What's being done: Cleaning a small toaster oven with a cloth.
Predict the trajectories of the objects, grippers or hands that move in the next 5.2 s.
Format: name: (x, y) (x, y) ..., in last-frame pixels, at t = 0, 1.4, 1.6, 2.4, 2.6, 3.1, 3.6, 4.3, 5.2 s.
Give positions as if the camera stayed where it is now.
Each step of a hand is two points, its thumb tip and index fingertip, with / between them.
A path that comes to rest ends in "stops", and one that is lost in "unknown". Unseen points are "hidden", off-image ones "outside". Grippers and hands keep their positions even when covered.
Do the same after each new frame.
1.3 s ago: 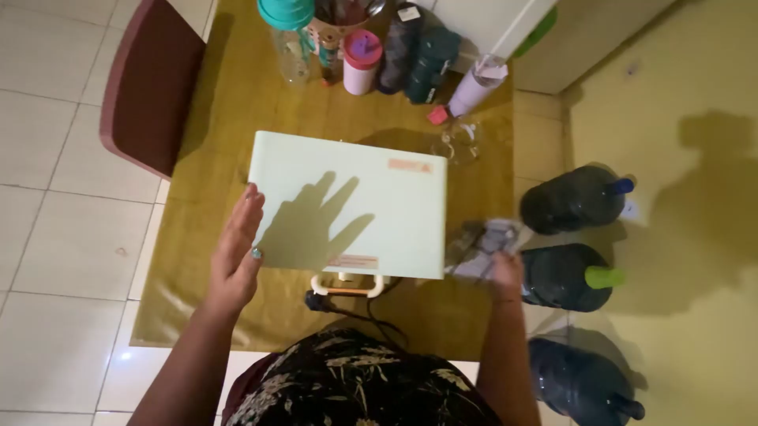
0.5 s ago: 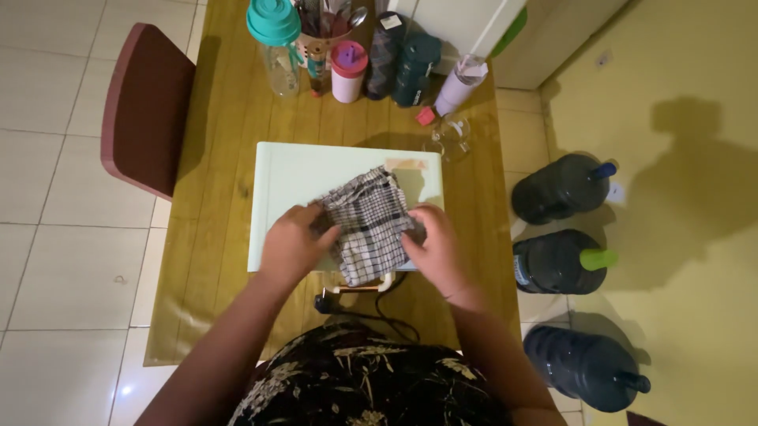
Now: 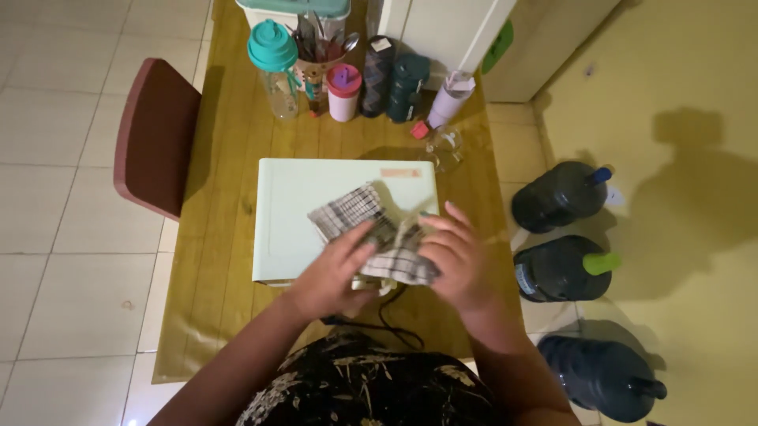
checkered cloth: (377, 237) (359, 228) (370, 235) (346, 155) (340, 169) (344, 226) (340, 225) (344, 217) (356, 223)
left hand: (379, 293)/(373, 245) (320, 270)/(318, 236) (347, 255)/(338, 236) (97, 126)/(102, 107) (137, 205)/(131, 197) (196, 285)/(191, 271) (193, 205)/(189, 193) (232, 220)/(234, 232) (322, 249)/(320, 223)
right hand: (409, 249)/(421, 249) (451, 243)/(451, 233) (467, 236)/(472, 226) (595, 148)/(603, 140) (551, 222)/(554, 221) (492, 272)/(491, 266) (483, 208)/(478, 208) (457, 201)/(439, 210) (451, 239)/(452, 226)

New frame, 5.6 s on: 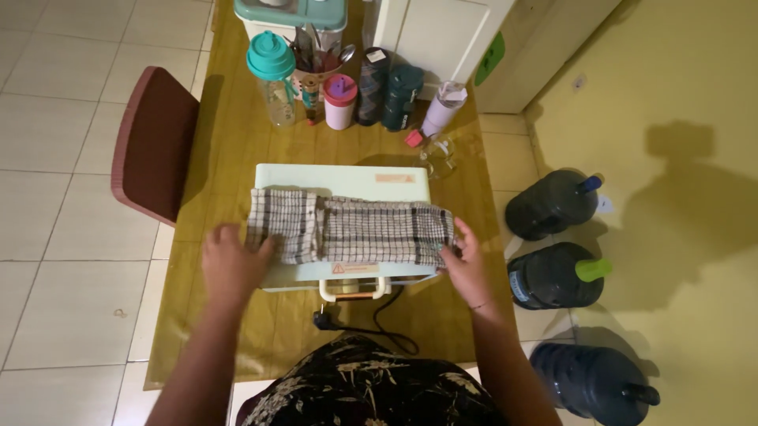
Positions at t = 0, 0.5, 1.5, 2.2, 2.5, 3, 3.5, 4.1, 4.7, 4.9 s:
checkered cloth: (352, 228) (351, 235) (330, 223) (408, 246) (397, 212) (393, 242) (309, 216) (286, 218) (291, 218) (284, 223)
left hand: (273, 241)/(234, 231) (333, 259)/(334, 228) (329, 257)/(356, 245) (436, 265)/(446, 239) (426, 227)/(433, 206) (414, 279)/(422, 249) (352, 232)/(345, 198) (284, 200)/(299, 188) (290, 208)/(291, 179) (279, 204)/(307, 205)
right hand: (442, 249)/(454, 219) (402, 265)/(405, 232) (320, 270)/(326, 270) (440, 279)/(451, 251) (437, 292)/(444, 270) (437, 273)/(439, 250) (394, 226)/(413, 193) (392, 227)/(410, 193) (401, 222)/(411, 197) (398, 230)/(407, 202)

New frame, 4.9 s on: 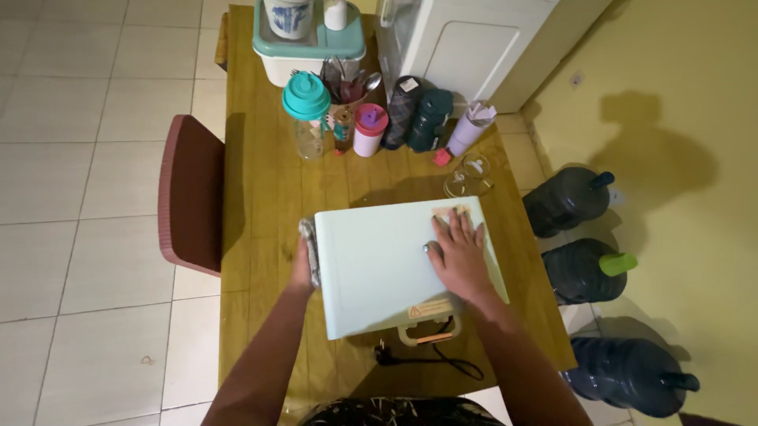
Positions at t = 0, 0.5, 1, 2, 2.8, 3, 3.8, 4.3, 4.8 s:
checkered cloth: (309, 250) (332, 295) (435, 244) (405, 261) (417, 309) (417, 307) (327, 249) (326, 263) (353, 293)
mint green toaster oven: (407, 266) (407, 266) (407, 266) (407, 266) (407, 266) (407, 266) (407, 266) (383, 311) (375, 299)
left hand: (303, 231)/(330, 227) (340, 291)/(329, 251) (475, 259)/(461, 220) (370, 272)/(371, 263) (370, 271)/(371, 265) (370, 272)/(371, 264) (359, 259)/(350, 221) (357, 277)/(349, 235) (389, 346)/(385, 272)
right hand: (430, 249)/(436, 219) (437, 245)/(439, 221) (489, 263)/(495, 236) (407, 242)/(386, 248) (423, 298)/(403, 288) (417, 307)/(421, 266) (417, 387)/(412, 378) (411, 390)/(408, 396) (402, 411)/(401, 412)

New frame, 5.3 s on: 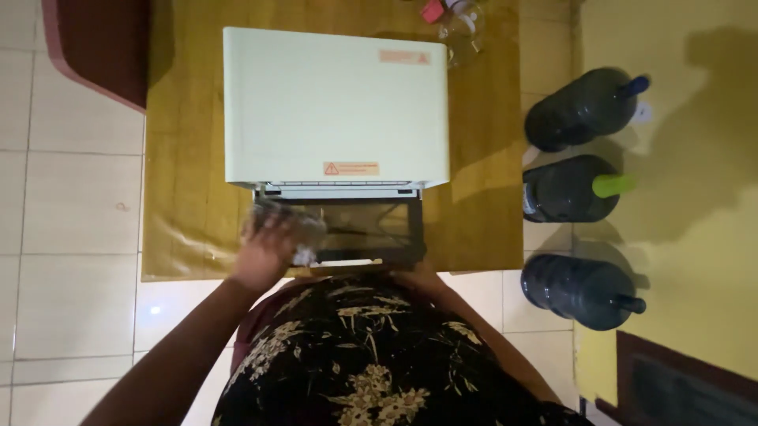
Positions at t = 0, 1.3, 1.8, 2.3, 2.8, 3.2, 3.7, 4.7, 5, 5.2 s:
checkered cloth: (288, 232) (369, 232) (348, 220) (287, 198) (372, 208) (276, 212) (308, 210) (206, 201) (221, 180) (250, 175)
left hand: (301, 243)/(316, 231) (388, 264)/(392, 224) (375, 251)/(371, 205) (311, 208)/(304, 187) (395, 247)/(395, 202) (323, 231)/(296, 192) (339, 249)/(336, 205) (181, 207)/(188, 179) (238, 197)/(208, 186) (281, 182)/(253, 174)
right hand: (391, 277)/(385, 267) (420, 229)/(402, 238) (404, 250)/(396, 244) (404, 250)/(396, 246) (405, 253)/(399, 248) (400, 257)/(402, 256) (405, 251)/(405, 252) (414, 166)/(414, 183) (418, 167)/(415, 180) (412, 181)/(412, 186)

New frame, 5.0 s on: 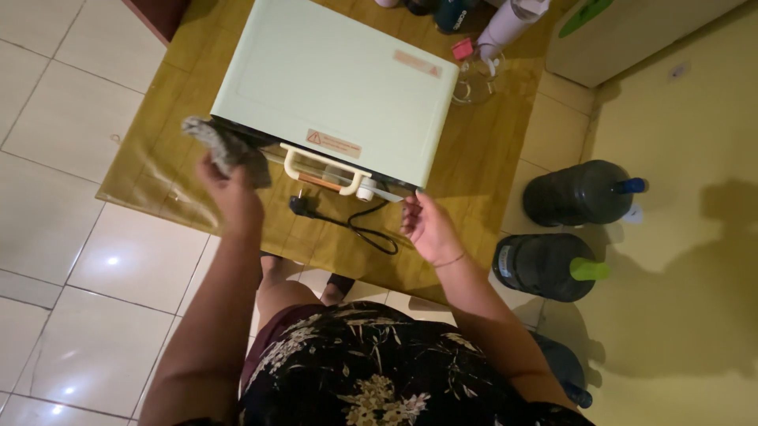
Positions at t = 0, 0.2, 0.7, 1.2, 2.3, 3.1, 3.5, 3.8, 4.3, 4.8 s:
checkered cloth: (225, 150) (255, 154) (350, 196) (386, 199) (299, 185) (359, 201) (281, 170) (240, 160) (224, 169) (209, 200)
mint green toaster oven: (335, 102) (335, 102) (335, 102) (335, 102) (335, 102) (335, 102) (335, 102) (335, 102) (355, 119) (359, 157)
left hand: (236, 171)/(210, 152) (283, 170)/(257, 154) (357, 217)/(360, 196) (390, 223)/(407, 213) (305, 170)/(287, 165) (372, 220)/(376, 212) (312, 190)/(310, 175) (253, 179)/(238, 158) (225, 163)/(219, 139) (218, 191)/(216, 177)
right hand: (416, 195)/(411, 206) (409, 206)/(407, 210) (443, 213)/(442, 209) (448, 220)/(446, 209) (419, 163)/(431, 128) (418, 161)/(431, 128) (418, 165)/(425, 132) (444, 178)/(448, 160) (408, 182)/(411, 174) (436, 214)/(423, 205)

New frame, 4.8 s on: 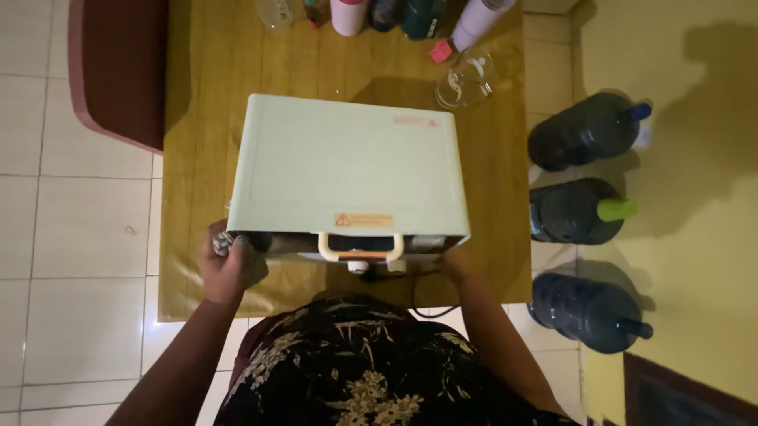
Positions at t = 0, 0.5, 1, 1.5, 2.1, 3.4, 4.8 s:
checkered cloth: (235, 250) (247, 199) (290, 214) (321, 221) (266, 253) (280, 264) (323, 273)
mint green toaster oven: (349, 178) (372, 184) (369, 175) (362, 177) (373, 191) (371, 182) (393, 168)
left hand: (239, 240)/(235, 227) (267, 187)/(250, 178) (333, 226)/(336, 223) (351, 265)/(362, 228) (290, 264)/(255, 221) (303, 266)/(291, 243) (343, 307)/(352, 265)
right hand: (452, 202)/(438, 196) (469, 215)/(444, 216) (460, 219)/(447, 223) (455, 214)/(446, 220) (440, 243)/(437, 235) (423, 250)/(429, 235) (433, 265)/(426, 256)

